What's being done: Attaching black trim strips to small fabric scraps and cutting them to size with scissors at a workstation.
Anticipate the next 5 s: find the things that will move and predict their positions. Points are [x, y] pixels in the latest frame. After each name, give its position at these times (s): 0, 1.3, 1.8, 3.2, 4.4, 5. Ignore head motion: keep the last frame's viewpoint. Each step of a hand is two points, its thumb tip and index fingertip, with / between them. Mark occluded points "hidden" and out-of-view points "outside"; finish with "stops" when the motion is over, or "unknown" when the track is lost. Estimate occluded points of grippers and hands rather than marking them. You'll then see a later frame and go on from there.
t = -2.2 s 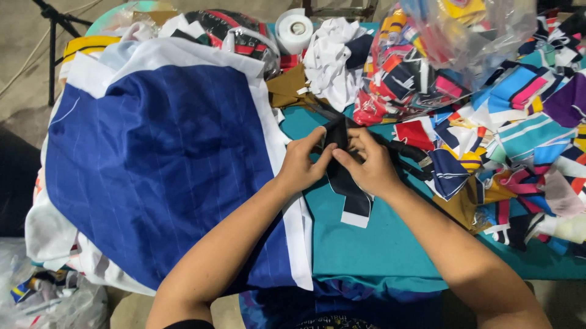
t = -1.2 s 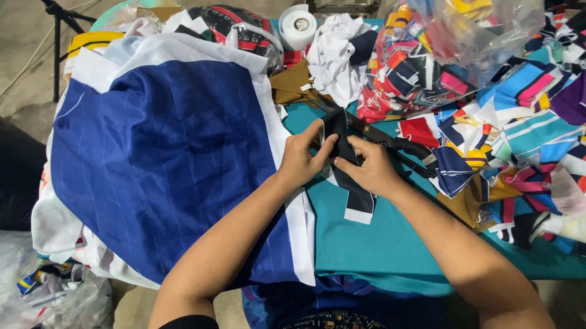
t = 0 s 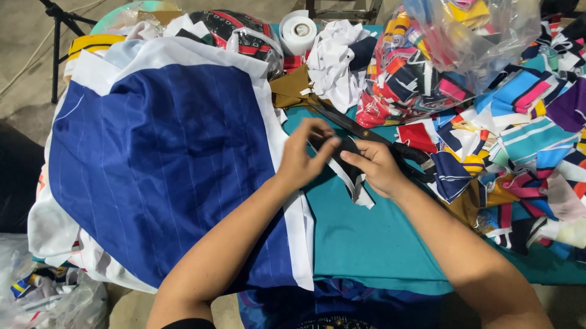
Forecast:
black trim strip with white edges: [342, 164] [347, 161] [347, 159] [348, 137] [339, 153] [337, 152]
left hand: [338, 139]/[326, 130] [345, 150]/[352, 131] [332, 145]/[336, 143] [326, 137]/[330, 134] [341, 151]/[341, 145] [340, 152]/[338, 136]
right hand: [343, 154]/[336, 149] [343, 159]/[338, 157] [347, 156]/[345, 155] [366, 128]/[365, 128] [347, 146]/[340, 145] [341, 151]/[336, 151]

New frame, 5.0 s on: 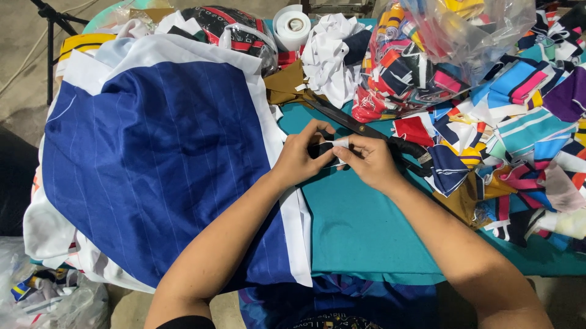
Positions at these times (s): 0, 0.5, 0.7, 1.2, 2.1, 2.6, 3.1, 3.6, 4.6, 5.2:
black trim strip with white edges: [331, 149] [333, 150] [335, 146] [348, 148] [348, 154] [345, 155] [346, 155] [347, 152] [348, 153] [359, 159]
left hand: [335, 149]/[332, 133] [331, 146]/[331, 132] [331, 141]/[332, 130] [303, 154]/[293, 160] [296, 154]/[294, 152] [297, 156]/[295, 151] [296, 157]/[295, 152] [296, 155]/[295, 152] [298, 155]/[296, 151] [299, 169]/[301, 163]
right hand: [336, 148]/[331, 148] [343, 140]/[335, 139] [344, 139]/[338, 135] [427, 128]/[419, 126] [413, 144]/[408, 140] [406, 153]/[407, 135] [409, 152]/[410, 132] [410, 150]/[412, 131] [407, 151]/[413, 135] [422, 137]/[421, 133]

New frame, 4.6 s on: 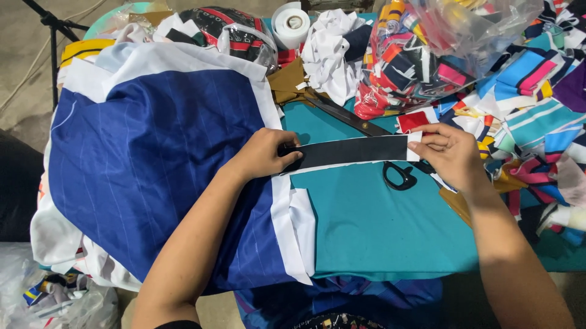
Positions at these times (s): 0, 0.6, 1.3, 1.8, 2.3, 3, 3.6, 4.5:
black trim strip with white edges: [350, 151] [361, 157] [333, 161] [323, 165] [325, 168] [321, 152] stops
left hand: [299, 154]/[297, 151] [301, 169]/[303, 162] [301, 167]/[302, 151] [306, 157]/[304, 155] [302, 168]/[305, 156] [305, 155]/[314, 147] [301, 154]/[307, 150] [304, 158]/[307, 154]
right hand: [410, 147]/[416, 131] [425, 132]/[424, 128] [346, 144]/[345, 134] [354, 154]/[351, 120] [348, 148]/[333, 122] [337, 147]/[328, 138] [340, 151]/[334, 145] [336, 150]/[331, 146]

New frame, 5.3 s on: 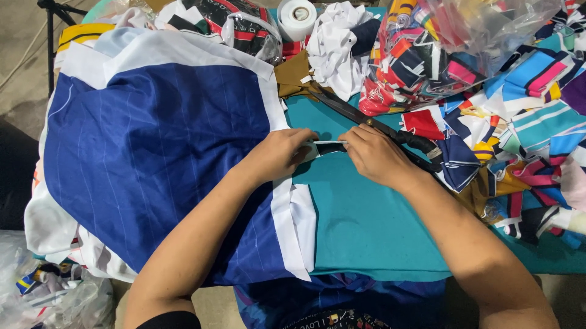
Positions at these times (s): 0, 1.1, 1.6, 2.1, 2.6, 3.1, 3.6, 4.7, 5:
black trim strip with white edges: [328, 147] [337, 143] [333, 152] [313, 162] [332, 156] [326, 151] [329, 151] [334, 151] [332, 155]
left hand: [308, 148]/[314, 142] [311, 153]/[313, 134] [317, 160]/[324, 161] [320, 156]/[320, 161] [323, 166]/[325, 166] [320, 161]/[323, 145] [318, 154]/[329, 139] [319, 151]/[319, 143] [325, 157]/[325, 148]
right hand: [348, 142]/[343, 142] [356, 138]/[354, 130] [350, 143]/[350, 136] [325, 163]/[317, 152] [341, 156]/[325, 143] [334, 152]/[328, 147] [332, 151]/[328, 147] [331, 148]/[330, 145] [329, 153]/[331, 149]

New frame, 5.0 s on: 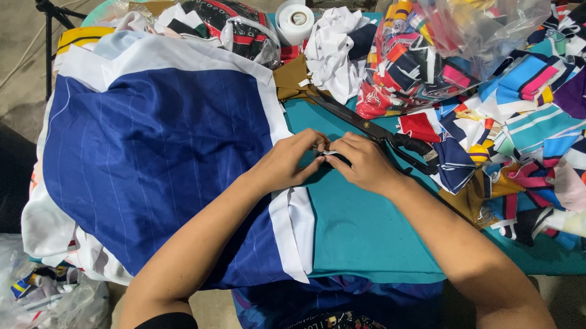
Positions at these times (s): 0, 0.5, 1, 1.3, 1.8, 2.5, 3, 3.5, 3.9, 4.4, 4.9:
left hand: [323, 158]/[322, 150] [318, 158]/[317, 155] [320, 156]/[323, 150] [322, 160]/[329, 156] [320, 158]/[328, 152] [314, 154]/[318, 133] [316, 150]/[326, 147] [313, 150]/[324, 145] [314, 152]/[324, 139] [316, 152]/[323, 146] [318, 160]/[321, 152]
right hand: [327, 154]/[328, 150] [328, 154]/[329, 150] [332, 152]/[333, 147] [334, 146]/[331, 144] [333, 149]/[332, 138] [332, 151]/[329, 147] [328, 155]/[321, 150] [325, 155]/[318, 151] [327, 152]/[321, 144] [325, 156]/[327, 144] [328, 152]/[329, 147]

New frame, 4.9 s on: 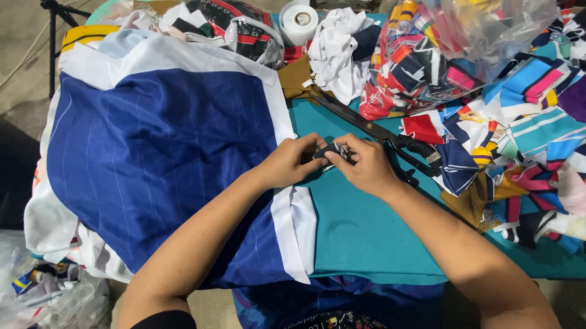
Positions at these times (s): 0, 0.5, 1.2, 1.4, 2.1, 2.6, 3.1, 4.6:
black trim strip with white edges: [331, 154] [336, 153] [333, 151] [339, 153] [329, 148] [535, 74] hidden hidden
navy fabric scrap with white lines: [458, 167] [458, 167] [458, 167] [458, 167] [458, 167] [458, 167] hidden [479, 180]
left hand: [321, 161]/[324, 153] [319, 162]/[327, 142] [324, 159]/[324, 164] [326, 162]/[328, 157] [322, 152]/[319, 157] [323, 158]/[316, 161] [324, 157]/[317, 161] [457, 166]/[457, 161]
right hand: [330, 153]/[332, 148] [330, 149]/[330, 145] [337, 148]/[346, 156] [341, 145]/[350, 153] [338, 147]/[340, 156] [548, 104]/[527, 116] [439, 144]/[437, 127] [487, 183]/[463, 194]

